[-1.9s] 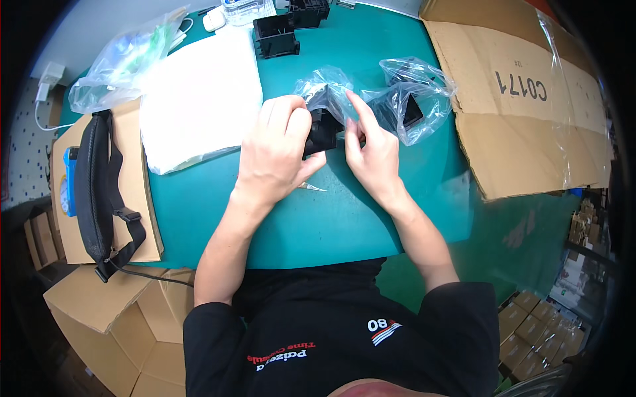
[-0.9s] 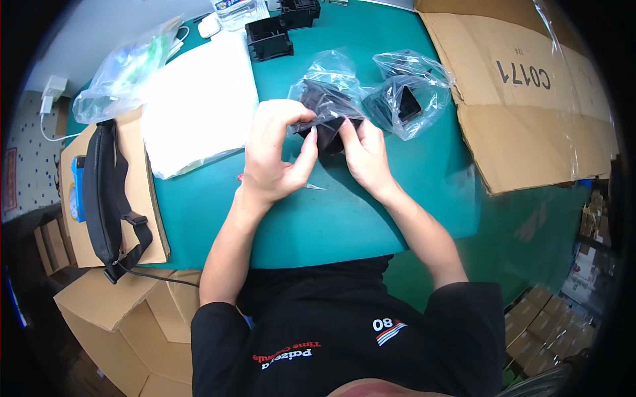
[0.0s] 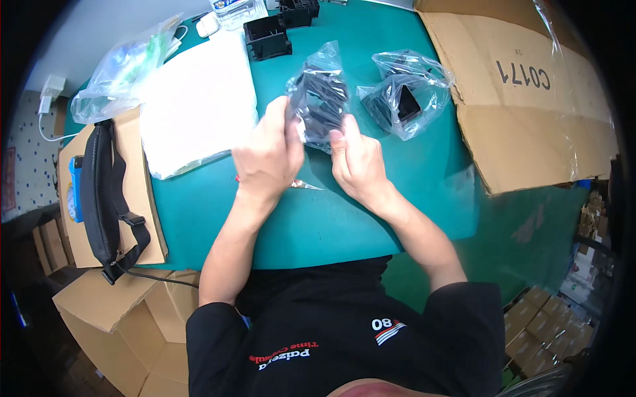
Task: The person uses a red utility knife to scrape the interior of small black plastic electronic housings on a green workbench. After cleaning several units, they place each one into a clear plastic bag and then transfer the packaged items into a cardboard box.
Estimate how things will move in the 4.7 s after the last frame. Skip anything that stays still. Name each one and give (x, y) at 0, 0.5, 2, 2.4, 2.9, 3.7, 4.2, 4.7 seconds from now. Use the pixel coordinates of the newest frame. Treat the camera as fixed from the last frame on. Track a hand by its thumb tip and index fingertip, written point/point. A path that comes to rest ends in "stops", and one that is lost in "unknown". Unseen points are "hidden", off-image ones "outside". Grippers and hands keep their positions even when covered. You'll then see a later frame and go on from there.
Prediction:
black plastic housing: (321, 104) (316, 104) (360, 68) stops
clear plastic bag: hidden hidden hidden hidden (209, 151) (307, 118) (282, 100) (304, 157)
clear plastic bag: (320, 94) (316, 107) (360, 67) stops
left hand: (296, 121)/(285, 99) (294, 102)/(295, 86) (217, 117)/(207, 106) (241, 126)/(222, 110) (221, 119)/(214, 109) (286, 141)/(281, 123) (237, 107)/(247, 105) (310, 147)/(312, 151)
right hand: (327, 130)/(334, 127) (340, 116)/(326, 120) (322, 135)/(328, 104) (314, 150)/(315, 126) (320, 148)/(320, 126) (359, 104)/(345, 121) (325, 125)/(338, 99) (303, 160)/(317, 151)

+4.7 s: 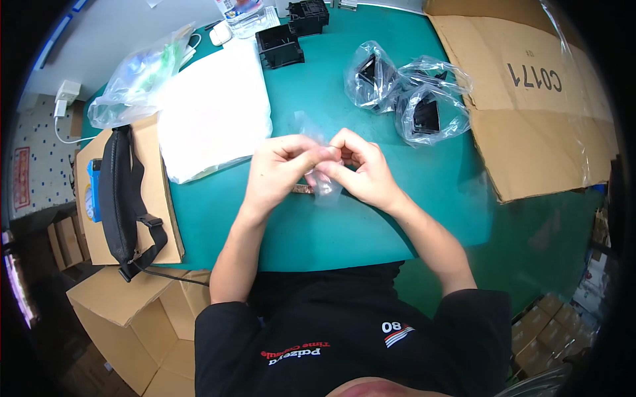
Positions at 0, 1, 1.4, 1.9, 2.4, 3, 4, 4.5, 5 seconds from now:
black plastic housing: (279, 47) (279, 47) (279, 47) (277, 45) (286, 78) (308, 163) (302, 125) (303, 129) (311, 131)
clear plastic bag: (318, 164) (330, 162) (320, 149) (317, 144) (316, 143) (324, 125) (301, 86) (314, 98) (316, 107)
left hand: (324, 154)/(326, 158) (314, 149)/(306, 127) (283, 101)/(260, 64) (279, 56)/(251, 28) (292, 110)/(250, 61) (297, 186)/(298, 146) (309, 141)/(277, 122) (313, 138)/(280, 119) (322, 150)/(287, 127)
right hand: (317, 167)/(331, 158) (346, 144)/(354, 140) (348, 142)/(336, 106) (340, 139)/(330, 101) (342, 133)/(332, 104) (342, 146)/(335, 109) (344, 134)/(354, 131) (336, 149)/(351, 158) (314, 168)/(324, 144)

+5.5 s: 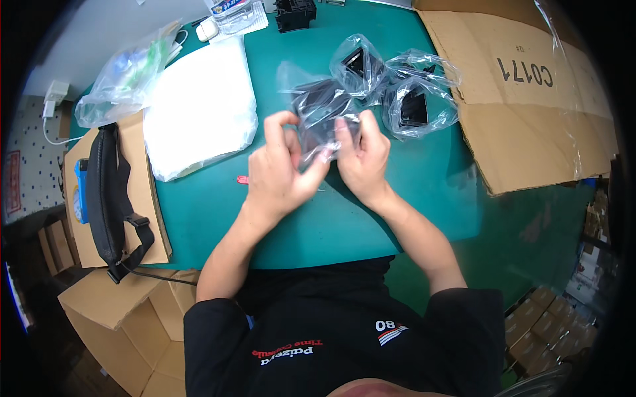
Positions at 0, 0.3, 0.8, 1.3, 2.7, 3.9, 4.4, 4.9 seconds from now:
black plastic housing: (359, 66) (359, 66) (359, 66) (359, 66) (332, 122) (325, 111) (318, 114) (319, 111)
black plastic housing: (322, 114) (284, 110) (319, 133) (324, 119) (293, 115) (283, 111) (277, 115) (277, 114)
bagged black plastic housing: (409, 107) (409, 107) (409, 107) (409, 107) (409, 107) (414, 103) (355, 132) (363, 130)
clear plastic bag: (318, 109) (290, 119) (313, 127) (324, 112) (293, 110) (283, 108) (277, 112) (277, 110)
clear plastic bag: (358, 66) (358, 66) (358, 66) (358, 66) (330, 120) (326, 111) (318, 111) (319, 109)
left hand: (320, 151)/(294, 123) (266, 118)/(263, 108) (272, 123)/(282, 109) (326, 149)/(326, 133) (301, 136)/(313, 109) (315, 134)/(314, 118) (324, 144)/(328, 116) (328, 146)/(342, 125)
right hand: (332, 122)/(351, 136) (328, 140)/(321, 111) (325, 134)/(335, 132) (350, 114)/(376, 77) (324, 134)/(336, 124) (406, 122)/(416, 116) (355, 116)/(359, 98) (357, 140)/(356, 105)

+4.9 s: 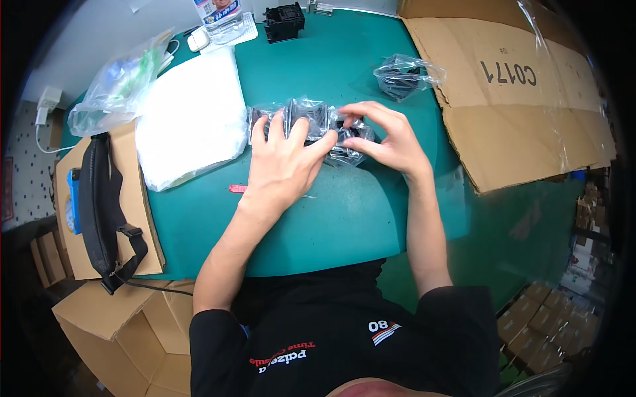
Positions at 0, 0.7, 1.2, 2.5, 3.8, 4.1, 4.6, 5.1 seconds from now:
black plastic housing: (307, 120) (308, 120) (309, 119) (232, 242) (177, 275) (186, 274) stops
black plastic housing: (266, 123) (267, 123) (267, 124) (211, 230) (171, 258) (177, 259) (186, 260) (189, 260)
bagged black plastic housing: (350, 137) (347, 133) (347, 134) (266, 256) (181, 292) (190, 293) (185, 289) (188, 288)
bagged black plastic housing: (401, 77) (401, 77) (396, 75) (379, 105) (382, 98) (379, 99) stops
clear plastic bag: (266, 119) (268, 119) (267, 120) (208, 228) (171, 258) (177, 259) (186, 260) (189, 260)
clear plastic bag: (307, 118) (308, 118) (309, 117) (232, 242) (177, 275) (186, 274) stops
left hand: (317, 153)/(329, 133) (324, 158)/(336, 131) (328, 155)/(332, 135) (253, 286)/(244, 253) (166, 263)/(165, 259) (169, 266)/(166, 261) (170, 274)/(171, 270) (172, 278)/(172, 274)
right hand: (345, 147)/(343, 112) (342, 126)/(340, 98) (380, 81)/(399, 71) (381, 90)/(373, 80) (403, 89)/(400, 67) (386, 91)/(382, 73) (385, 97)/(385, 76) (381, 98)/(380, 76)

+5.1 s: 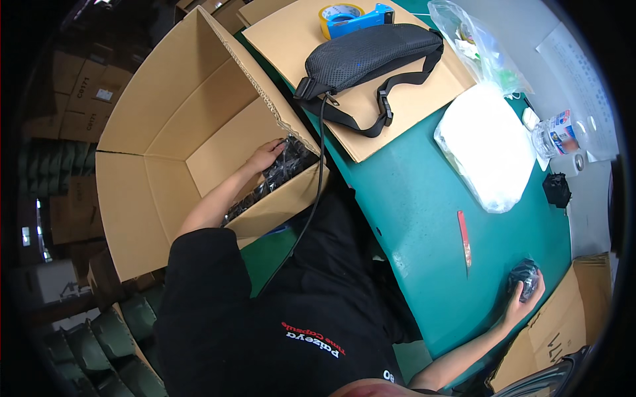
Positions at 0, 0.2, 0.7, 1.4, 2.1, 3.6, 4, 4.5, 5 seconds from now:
bagged black plastic housing: (524, 279) (523, 279) (524, 277) (522, 269) (517, 275) (249, 175) hidden hidden hidden
black plastic housing: (556, 190) (556, 190) (556, 190) (556, 190) (556, 190) (556, 190) (556, 190) (554, 188) (545, 223)
left hand: (282, 144)/(282, 142) (267, 135)/(270, 133) (207, 116)/(213, 105) (493, 265)/(518, 266) (503, 274)/(524, 269) (251, 153)/(251, 156) (257, 154)/(260, 153) (241, 133)/(240, 126) (339, 226)/(357, 219)
right hand: (525, 281)/(538, 272) (530, 285)/(543, 274) (516, 272)/(539, 275) (517, 277)/(528, 275) (521, 273)/(526, 267) (537, 282)/(538, 277) (535, 273)/(537, 267) (549, 185)/(575, 181) (541, 224)/(549, 227)

